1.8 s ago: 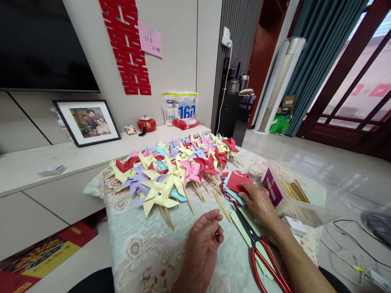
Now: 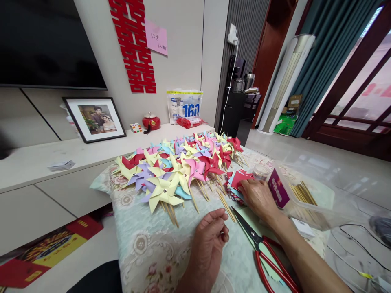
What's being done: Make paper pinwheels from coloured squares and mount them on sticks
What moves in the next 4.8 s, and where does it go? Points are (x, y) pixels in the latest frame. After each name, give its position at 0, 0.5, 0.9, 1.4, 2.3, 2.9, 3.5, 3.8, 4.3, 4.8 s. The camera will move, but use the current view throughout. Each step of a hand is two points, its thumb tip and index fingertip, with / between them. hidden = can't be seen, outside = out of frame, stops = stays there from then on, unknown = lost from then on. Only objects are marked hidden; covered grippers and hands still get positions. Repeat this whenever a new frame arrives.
red paper square: (241, 178) (241, 178) (241, 178) (241, 178) (250, 179) (217, 217) (214, 244) (217, 243) (216, 239) (215, 239)
left hand: (227, 220)/(223, 212) (227, 219)/(223, 212) (226, 219)/(223, 212) (226, 219)/(223, 213) (227, 219)/(225, 214) (201, 206)/(206, 205) (202, 263)/(206, 230) (203, 248)/(203, 226) (202, 240)/(203, 225) (203, 240)/(205, 228)
right hand: (243, 186)/(243, 191) (240, 189)/(242, 192) (240, 188)/(242, 192) (242, 186)/(244, 193) (264, 181)/(261, 187) (238, 231)/(231, 238) (229, 246)/(227, 258) (230, 238)/(220, 221) (229, 240)/(219, 218) (230, 244)/(218, 225)

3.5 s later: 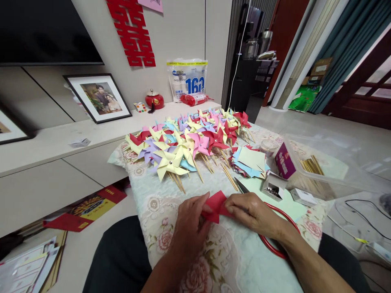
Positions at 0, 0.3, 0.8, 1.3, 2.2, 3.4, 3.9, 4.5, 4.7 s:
red paper square: (216, 205) (219, 205) (218, 203) (218, 203) (214, 203) (215, 203) (213, 204) (218, 214) (218, 214)
left hand: (205, 219)/(209, 195) (207, 208)/(207, 192) (206, 203)/(207, 192) (206, 203)/(208, 194) (219, 234)/(220, 215) (217, 234)/(226, 218) (208, 237)/(220, 216) (202, 241)/(221, 235) (198, 239)/(216, 238)
right hand: (229, 207)/(228, 216) (231, 200)/(223, 188) (230, 204)/(222, 186) (231, 207)/(221, 192) (227, 217)/(224, 221) (240, 209)/(228, 209) (240, 204)/(226, 202) (231, 215)/(229, 220) (230, 215)/(229, 221)

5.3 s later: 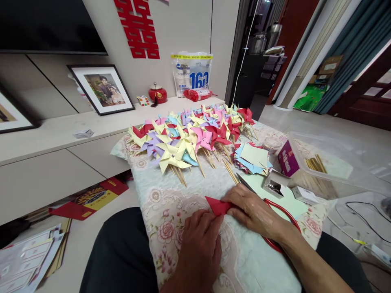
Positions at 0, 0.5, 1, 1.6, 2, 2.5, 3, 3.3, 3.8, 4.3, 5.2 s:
left hand: (213, 234)/(224, 216) (213, 232)/(224, 214) (213, 230)/(222, 214) (212, 230)/(219, 212) (213, 230)/(220, 213) (214, 230)/(220, 213) (211, 231)/(218, 214) (212, 234)/(219, 215) (211, 233)/(218, 216) stops
right hand: (228, 209)/(223, 207) (228, 205)/(221, 204) (229, 204)/(221, 201) (228, 204)/(225, 207) (227, 207)/(226, 206) (229, 209)/(218, 211) (228, 223)/(217, 217) (229, 227)/(217, 213) (234, 228)/(220, 217) (240, 227)/(224, 218) (224, 206)/(223, 199)

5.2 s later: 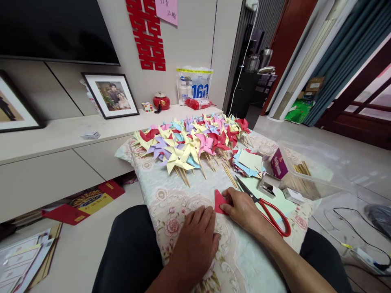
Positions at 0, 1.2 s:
red paper square: (220, 202) (215, 224)
left hand: (215, 232)/(217, 213) (209, 221)/(208, 221)
right hand: (224, 204)/(223, 198) (270, 211)/(267, 207)

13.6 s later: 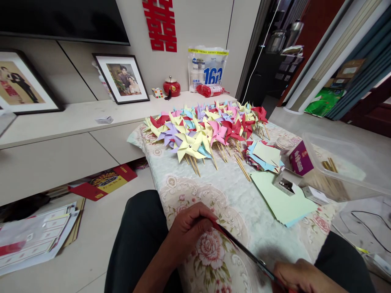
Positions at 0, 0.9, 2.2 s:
red paper square: (215, 225) (223, 229) (231, 187)
red-handled scissors: hidden (292, 227) (286, 190)
left hand: (213, 221)/(216, 224) (212, 218)/(214, 220) (230, 187)/(222, 176)

